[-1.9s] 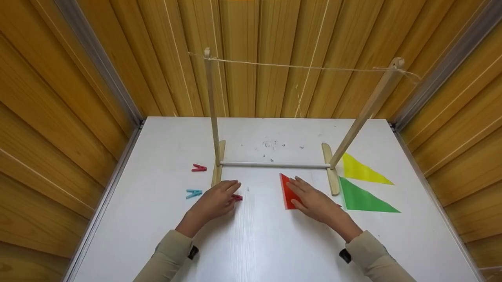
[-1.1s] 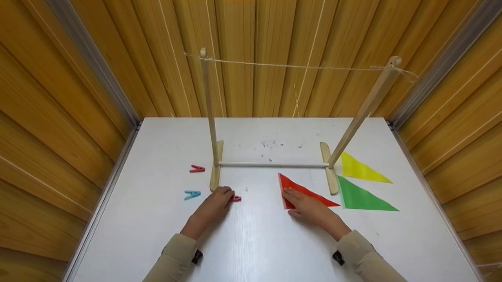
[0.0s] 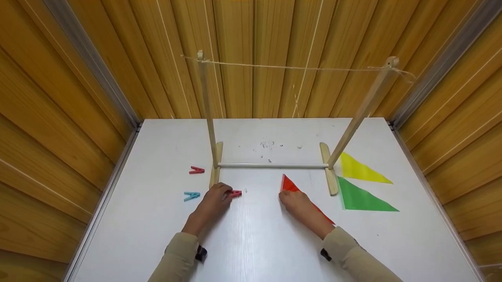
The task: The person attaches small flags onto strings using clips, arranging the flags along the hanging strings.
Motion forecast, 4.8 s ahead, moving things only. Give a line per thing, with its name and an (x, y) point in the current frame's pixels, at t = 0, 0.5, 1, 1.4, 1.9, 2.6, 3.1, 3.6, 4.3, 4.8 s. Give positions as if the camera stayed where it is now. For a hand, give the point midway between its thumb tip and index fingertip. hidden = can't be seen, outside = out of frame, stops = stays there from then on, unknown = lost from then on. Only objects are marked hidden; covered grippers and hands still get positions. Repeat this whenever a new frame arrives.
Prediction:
red triangular flag: (295, 190) (288, 183) (286, 183) (294, 191) (298, 186) (296, 183) (297, 180) (296, 177) (294, 172) (293, 167)
red clothespin: (235, 193) (234, 193) (233, 192) (235, 186) (241, 183) (249, 177) (253, 170) (253, 166) (250, 159) (246, 155)
left hand: (237, 197) (237, 197) (237, 195) (238, 190) (244, 186) (251, 180) (254, 174) (253, 170) (249, 164) (245, 159)
right hand: (290, 202) (285, 199) (289, 195) (290, 184) (294, 178) (295, 172) (299, 166) (301, 165) (303, 158) (303, 155)

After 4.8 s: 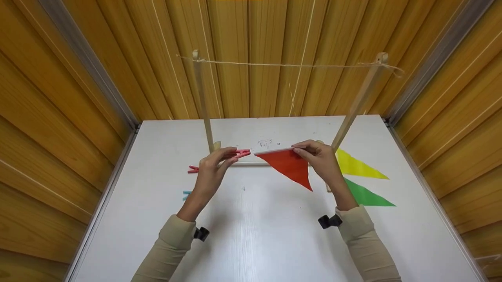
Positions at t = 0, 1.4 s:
red triangular flag: (289, 164) (281, 151)
red clothespin: (242, 153) (221, 135)
left hand: (242, 156) (220, 140)
right hand: (298, 151) (293, 135)

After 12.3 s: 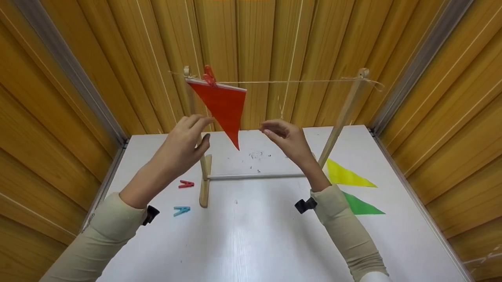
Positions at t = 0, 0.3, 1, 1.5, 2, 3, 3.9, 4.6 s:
left hand: (217, 133) (218, 146) (212, 168) (217, 174) (217, 174) (201, 180) (190, 189) (184, 200)
right hand: (267, 131) (272, 142) (275, 156) (281, 166) (289, 169) (324, 181) (333, 206) (333, 208)

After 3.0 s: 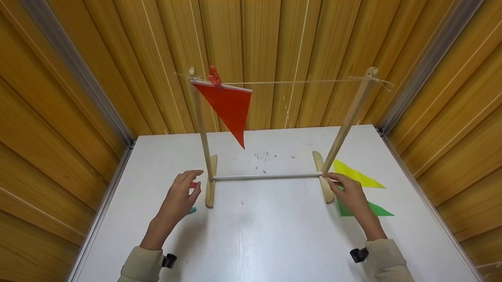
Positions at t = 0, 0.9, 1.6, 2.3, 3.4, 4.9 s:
green triangular flag: (372, 209) (372, 209) (372, 209) (357, 200) stops
left hand: (206, 181) (196, 190) (190, 201) (191, 208) (190, 212) (188, 206)
right hand: (331, 182) (340, 207) (340, 209) (342, 210) (342, 204) (344, 205)

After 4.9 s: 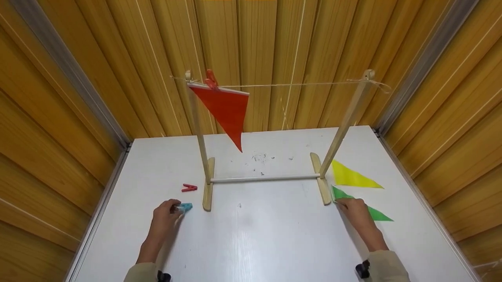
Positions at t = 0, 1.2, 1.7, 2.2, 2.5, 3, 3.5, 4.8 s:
green triangular flag: (360, 205) (357, 210) (357, 210) (348, 209) (351, 205) (345, 202) (339, 198) (327, 185)
light blue clothespin: (184, 207) (189, 204) (196, 201) (195, 202) (195, 201) (195, 202) (195, 202) (203, 192)
left hand: (185, 210) (192, 206) (201, 204) (198, 204) (199, 205) (198, 205) (198, 204) (208, 195)
right hand: (342, 206) (341, 204) (341, 205) (347, 198) (349, 191) (344, 186) (338, 184) (325, 173)

